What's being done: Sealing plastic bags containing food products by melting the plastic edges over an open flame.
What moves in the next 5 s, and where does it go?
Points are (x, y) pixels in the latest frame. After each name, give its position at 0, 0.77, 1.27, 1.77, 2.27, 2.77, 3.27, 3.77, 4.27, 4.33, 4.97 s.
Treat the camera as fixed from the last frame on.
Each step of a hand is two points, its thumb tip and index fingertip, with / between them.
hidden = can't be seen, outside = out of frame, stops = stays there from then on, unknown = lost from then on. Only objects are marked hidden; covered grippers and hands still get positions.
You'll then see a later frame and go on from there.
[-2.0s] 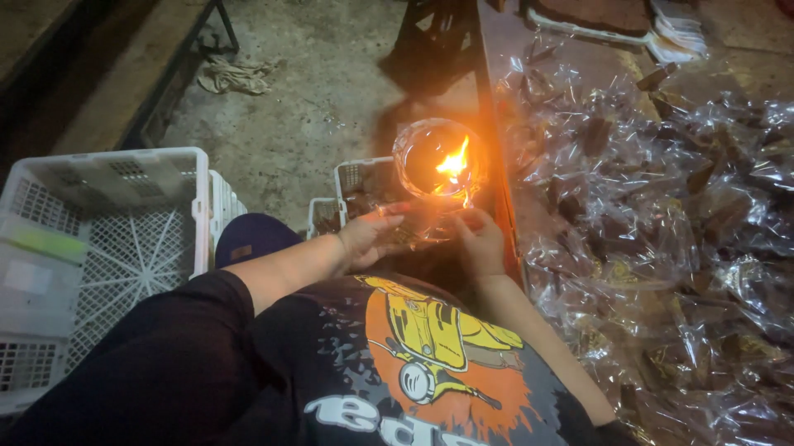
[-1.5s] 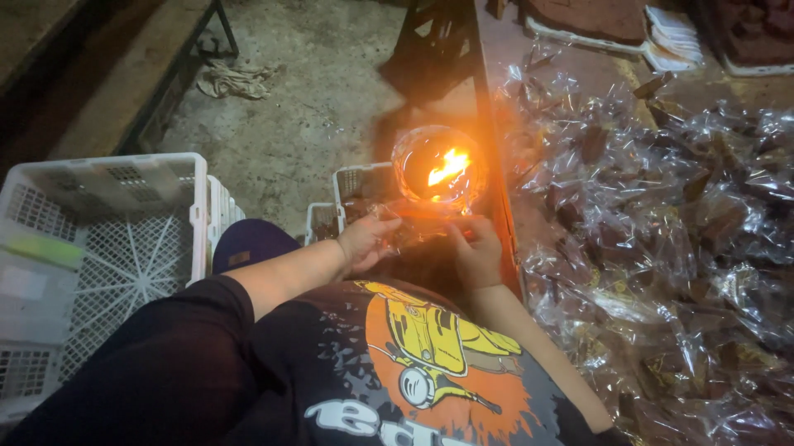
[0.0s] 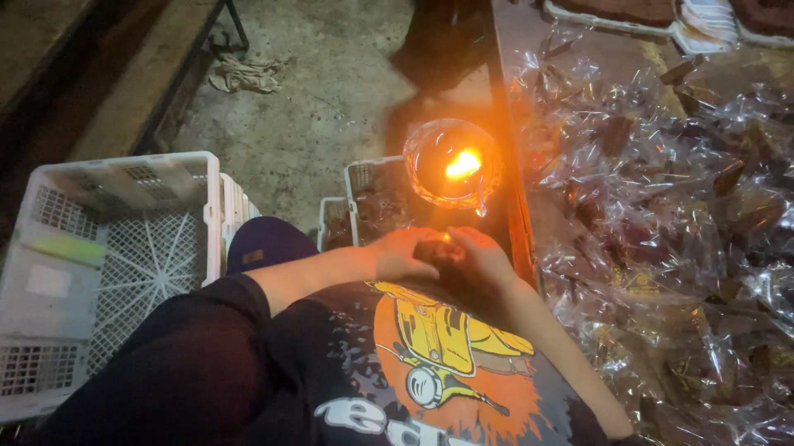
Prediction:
clear plastic bag of brown food: (440, 250) (429, 217) (442, 232) (421, 245) hidden hidden hidden hidden hidden hidden hidden
clear plastic bag of brown food: hidden hidden hidden hidden hidden hidden hidden (647, 236) (464, 223) (434, 237) (433, 230)
left hand: (438, 268)/(434, 235) (436, 206)/(436, 221) (451, 257)/(439, 222) (403, 263)/(426, 225) (345, 212)/(332, 188) (214, 246)/(197, 210) (214, 247)/(194, 209) (222, 245)/(198, 209) (421, 206)/(433, 208) (444, 225)/(444, 211) (420, 227)/(412, 203)
right hand: (450, 226)/(451, 230) (495, 207)/(487, 206) (470, 218)/(459, 216) (432, 235)/(439, 237) (423, 266)/(424, 252) (602, 217)/(643, 205) (561, 235)/(591, 212) (626, 231)/(685, 248) (472, 226)/(474, 210) (427, 233)/(429, 214) (457, 221)/(463, 223)

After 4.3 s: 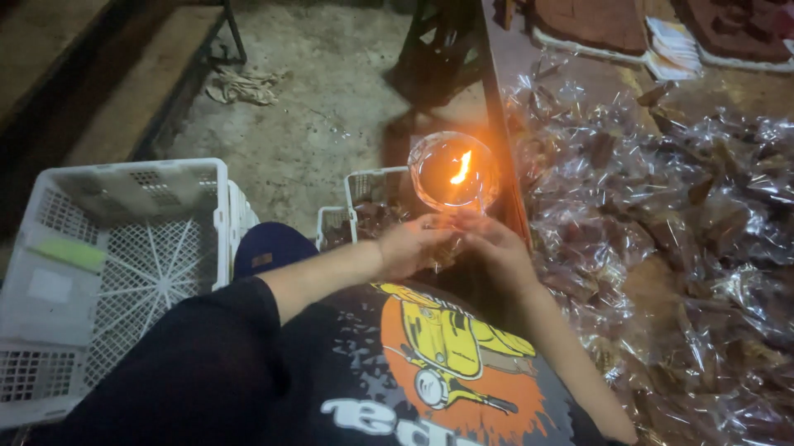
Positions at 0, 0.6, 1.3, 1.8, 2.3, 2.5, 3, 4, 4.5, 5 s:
clear plastic bag of brown food: (447, 242) (440, 237) (446, 243) (440, 244) (450, 246) (451, 255) (441, 212) (446, 249) hidden hidden
left hand: (454, 230)/(452, 218) (428, 234)/(419, 211) (426, 232)/(421, 237) (428, 227)/(425, 226) (450, 275)/(445, 255) (455, 283)/(459, 257) (448, 215)/(447, 228) (428, 260)/(455, 232) (415, 249)/(399, 213) (419, 251)/(421, 232)
right hand: (443, 237)/(444, 219) (464, 228)/(469, 230) (474, 237)/(469, 218) (456, 246)/(459, 249) (493, 217)/(485, 233) (484, 228)/(479, 231) (503, 217)/(494, 215) (438, 252)/(430, 263) (536, 231)/(570, 215) (559, 237)/(589, 228)

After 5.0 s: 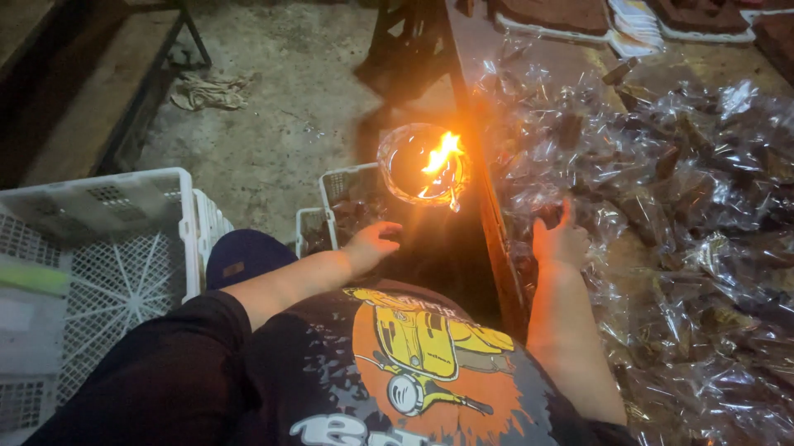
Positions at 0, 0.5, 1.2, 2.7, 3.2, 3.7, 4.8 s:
clear plastic bag of brown food: hidden (590, 221) (413, 230) (425, 246) (419, 235) (424, 236) (431, 236)
left hand: (397, 245)/(399, 225) (398, 244)/(399, 227) (407, 232)/(405, 211) (402, 229)/(400, 231) (405, 234)/(400, 220) (428, 263)/(427, 246) (424, 250)/(425, 241)
right hand: (535, 219)/(564, 208) (598, 217)/(615, 219) (433, 230)/(433, 231) (436, 224)/(450, 209) (437, 221)/(436, 228) (426, 230)/(429, 226) (447, 219)/(446, 219)

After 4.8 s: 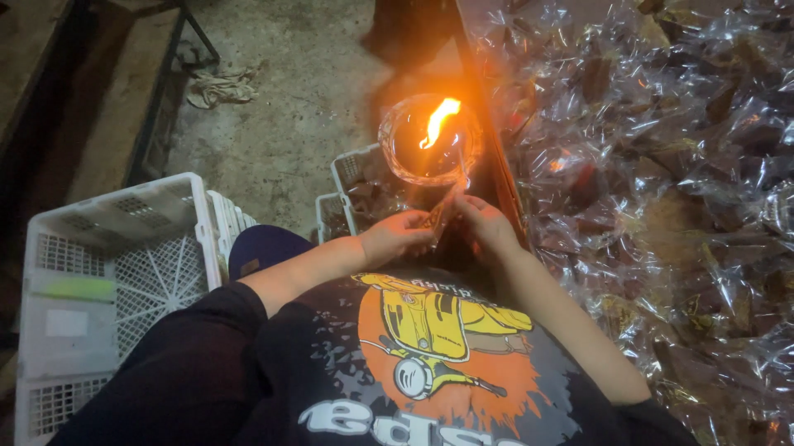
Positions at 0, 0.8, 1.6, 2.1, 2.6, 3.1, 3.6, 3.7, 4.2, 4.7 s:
clear plastic bag of brown food: hidden hidden (538, 169) (428, 203) (439, 222) (430, 227) (430, 227) (436, 219) (420, 190) (429, 212)
left hand: (432, 232)/(434, 222) (412, 223)/(407, 210) (406, 213)/(406, 205) (409, 209)/(403, 190) (420, 221)/(413, 215) (428, 234)/(422, 204) (438, 251)/(434, 227) (432, 242)/(432, 235) (419, 191)/(424, 200) (429, 231)/(426, 200)
right hand: (453, 198)/(454, 197) (534, 177)/(574, 163) (512, 183)/(546, 149) (447, 208)/(475, 161) (460, 196)/(459, 188) (434, 214)/(438, 220) (427, 214)/(426, 207) (468, 190)/(463, 182) (492, 182)/(485, 177) (451, 199)/(450, 201)

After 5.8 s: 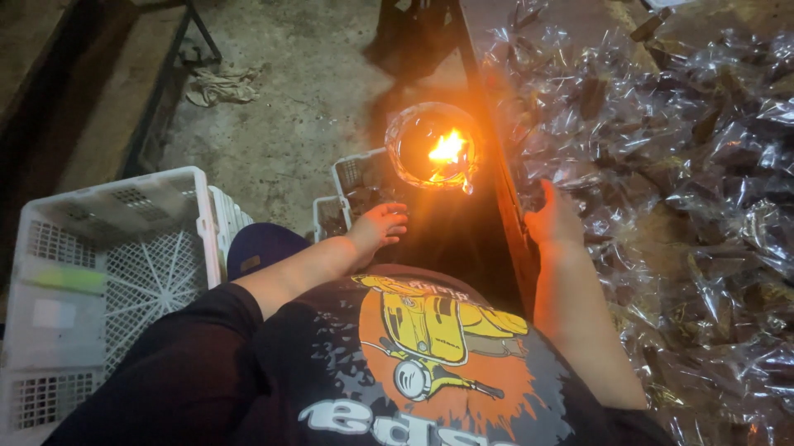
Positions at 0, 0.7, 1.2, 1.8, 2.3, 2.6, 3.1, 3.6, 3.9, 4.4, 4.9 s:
clear plastic bag of brown food: (536, 198) (420, 230) (414, 212) (435, 217) (428, 218) (432, 232) (425, 227) (438, 224) (450, 226) (425, 199) (427, 217)
left hand: (403, 217)/(403, 207) (438, 230)/(439, 206) (411, 212)/(409, 207) (420, 223)/(424, 207) (423, 221)/(422, 203) (418, 219)/(411, 224) (412, 209)/(409, 213) (442, 255)/(436, 231) (443, 243)/(439, 239) (425, 194)/(431, 208) (426, 216)/(420, 196)
right hand: (527, 213)/(542, 190) (448, 215)/(434, 202) (436, 221)/(438, 220) (448, 212)/(450, 213) (437, 221)/(444, 222) (459, 210)/(455, 196) (440, 224)/(450, 216) (478, 195)/(476, 194) (478, 194)/(471, 197) (482, 194)/(479, 192) (443, 222)/(440, 224)

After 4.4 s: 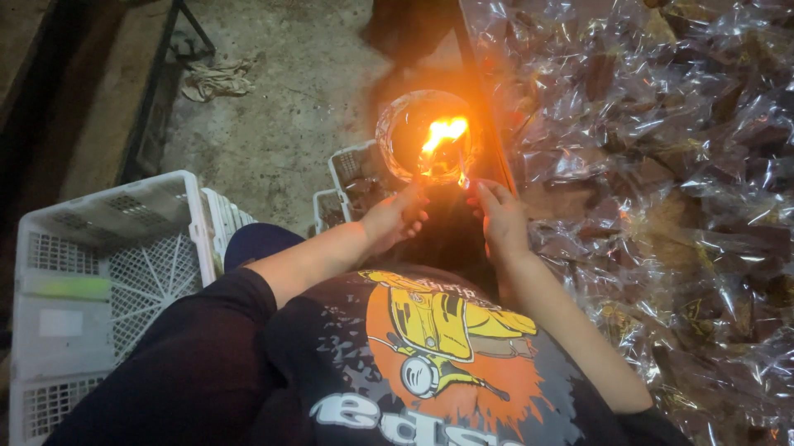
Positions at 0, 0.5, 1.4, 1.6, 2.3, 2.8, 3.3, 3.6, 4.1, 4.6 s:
clear plastic bag of brown food: (418, 192) (417, 213) hidden hidden hidden hidden hidden hidden hidden hidden
clear plastic bag of brown food: hidden hidden (495, 170) (421, 231) (423, 213) (421, 212) (434, 223) (424, 226) (433, 224) (434, 207)
left hand: (416, 187)/(425, 201) (419, 211)/(411, 189) (402, 198)/(416, 205) (408, 206)/(415, 221) (420, 222)/(410, 193) (416, 218)/(411, 200) (417, 220)/(412, 219) (415, 210)/(409, 214) (436, 253)/(431, 225) (430, 232)/(424, 241)
right hand: (477, 184)/(475, 182) (431, 221)/(429, 221) (489, 185)/(499, 166) (410, 241)/(420, 219) (431, 223)/(440, 220) (429, 226)/(435, 224) (454, 198)/(475, 166) (441, 211)/(445, 201) (464, 189)/(465, 205) (510, 176)/(498, 170)

